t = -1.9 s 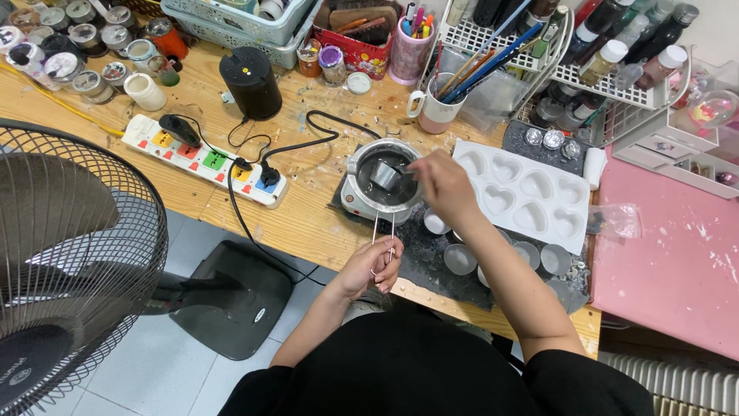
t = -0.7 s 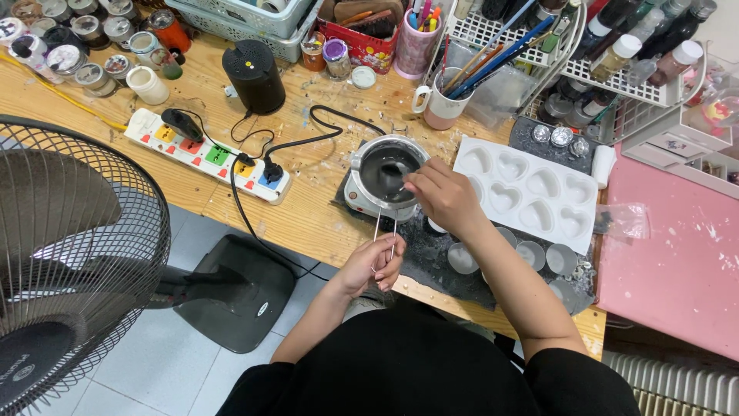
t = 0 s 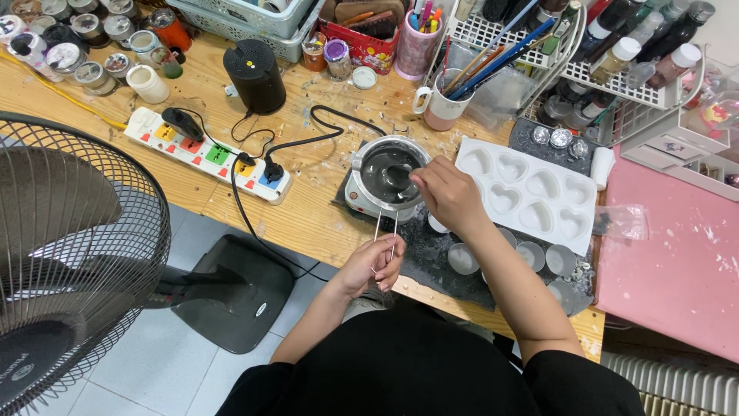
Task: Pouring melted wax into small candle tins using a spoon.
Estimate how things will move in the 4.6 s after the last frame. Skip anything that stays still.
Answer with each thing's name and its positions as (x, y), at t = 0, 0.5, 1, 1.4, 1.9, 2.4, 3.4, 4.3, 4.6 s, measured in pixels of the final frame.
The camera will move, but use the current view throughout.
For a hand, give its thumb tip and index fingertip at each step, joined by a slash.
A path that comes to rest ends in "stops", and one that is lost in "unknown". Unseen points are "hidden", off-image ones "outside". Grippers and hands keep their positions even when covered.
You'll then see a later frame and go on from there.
metal spoon: (402, 178) (393, 174) (409, 178) (416, 189) (434, 196) (414, 181) (437, 163) (422, 175) (427, 178)
small metal candle tin: (395, 178) (388, 182) (390, 181) (392, 186) (391, 183) (397, 185) (381, 176) (379, 177) (386, 181)
right hand: (413, 178)/(417, 177) (398, 178)/(405, 177) (420, 177)/(418, 178) (435, 210)/(433, 207) (458, 205)/(457, 199) (425, 189)/(424, 189) (484, 154)/(464, 161) (445, 160)/(433, 168) (457, 172)/(443, 176)

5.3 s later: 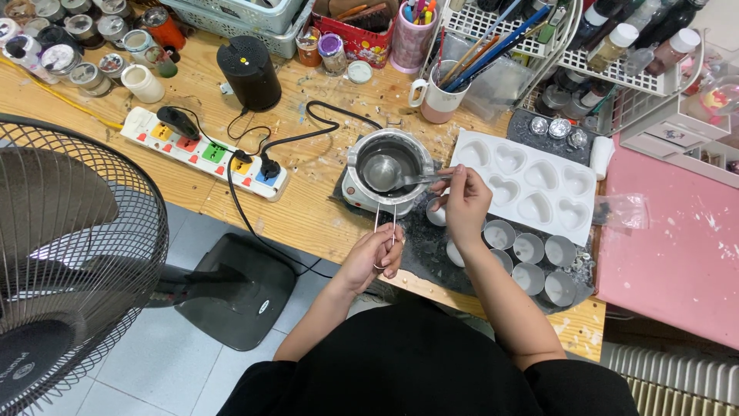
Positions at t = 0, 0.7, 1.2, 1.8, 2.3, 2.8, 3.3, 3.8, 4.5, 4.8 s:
metal spoon: (423, 179) (414, 191) (412, 191) (412, 192) (413, 192) (416, 193) (426, 180) (436, 176) (437, 170) (431, 167)
small metal candle tin: (381, 173) (384, 180) (383, 181) (384, 181) (384, 181) (386, 180) (384, 180) (409, 172) (385, 160) (379, 159)
right hand: (458, 168)/(440, 173) (434, 205)/(431, 204) (429, 213)/(427, 209) (429, 216)/(426, 212) (429, 217)/(427, 211) (433, 213)/(431, 210) (464, 173)/(444, 177) (484, 163)/(460, 170) (485, 158)/(465, 165) (438, 165)/(436, 163)

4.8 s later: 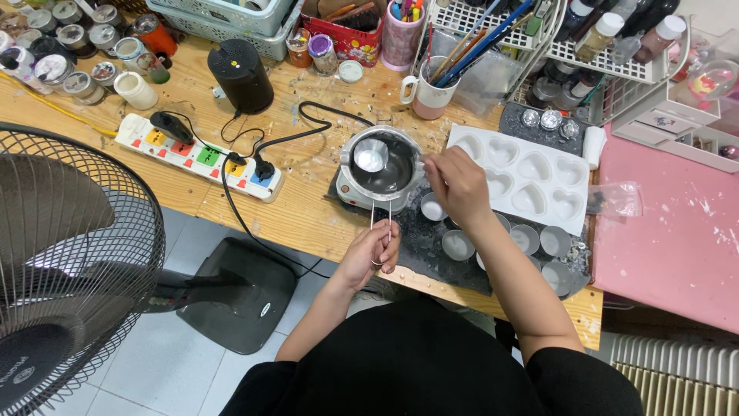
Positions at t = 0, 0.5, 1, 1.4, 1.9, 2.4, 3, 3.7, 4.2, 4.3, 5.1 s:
metal spoon: (423, 162) (415, 166) (419, 163) (413, 174) (410, 178) (410, 179) (417, 174) (429, 161) (479, 190) (473, 208) (448, 234)
small metal candle tin: (371, 156) (377, 171) (381, 167) (380, 172) (378, 174) (379, 175) (380, 174) (392, 161) (440, 192) (436, 209) (427, 230)
right hand: (429, 159)/(427, 158) (441, 151)/(427, 160) (459, 146)/(439, 155) (441, 176)/(429, 176) (432, 188)/(428, 186) (433, 191)/(427, 190) (446, 177)/(432, 181) (467, 148)/(445, 156) (526, 170)/(501, 180) (516, 182)/(496, 193) (460, 237)/(459, 234)

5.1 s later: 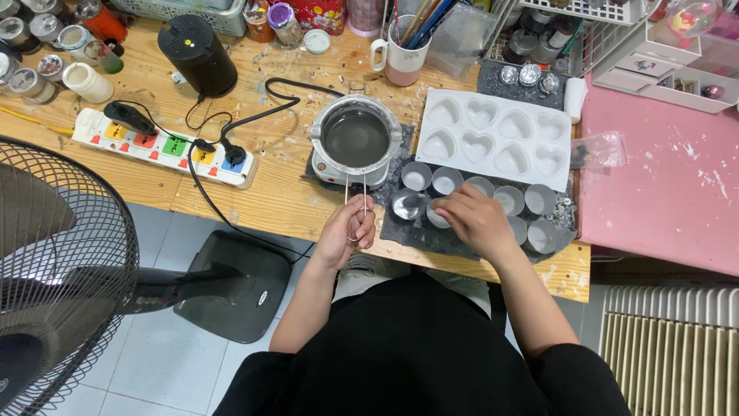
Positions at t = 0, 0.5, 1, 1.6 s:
metal spoon: (430, 206) (464, 163) (395, 124) (384, 133)
right hand: (440, 208)/(439, 205) (505, 167)/(489, 169) (414, 124)/(415, 111) (443, 233)/(444, 227)

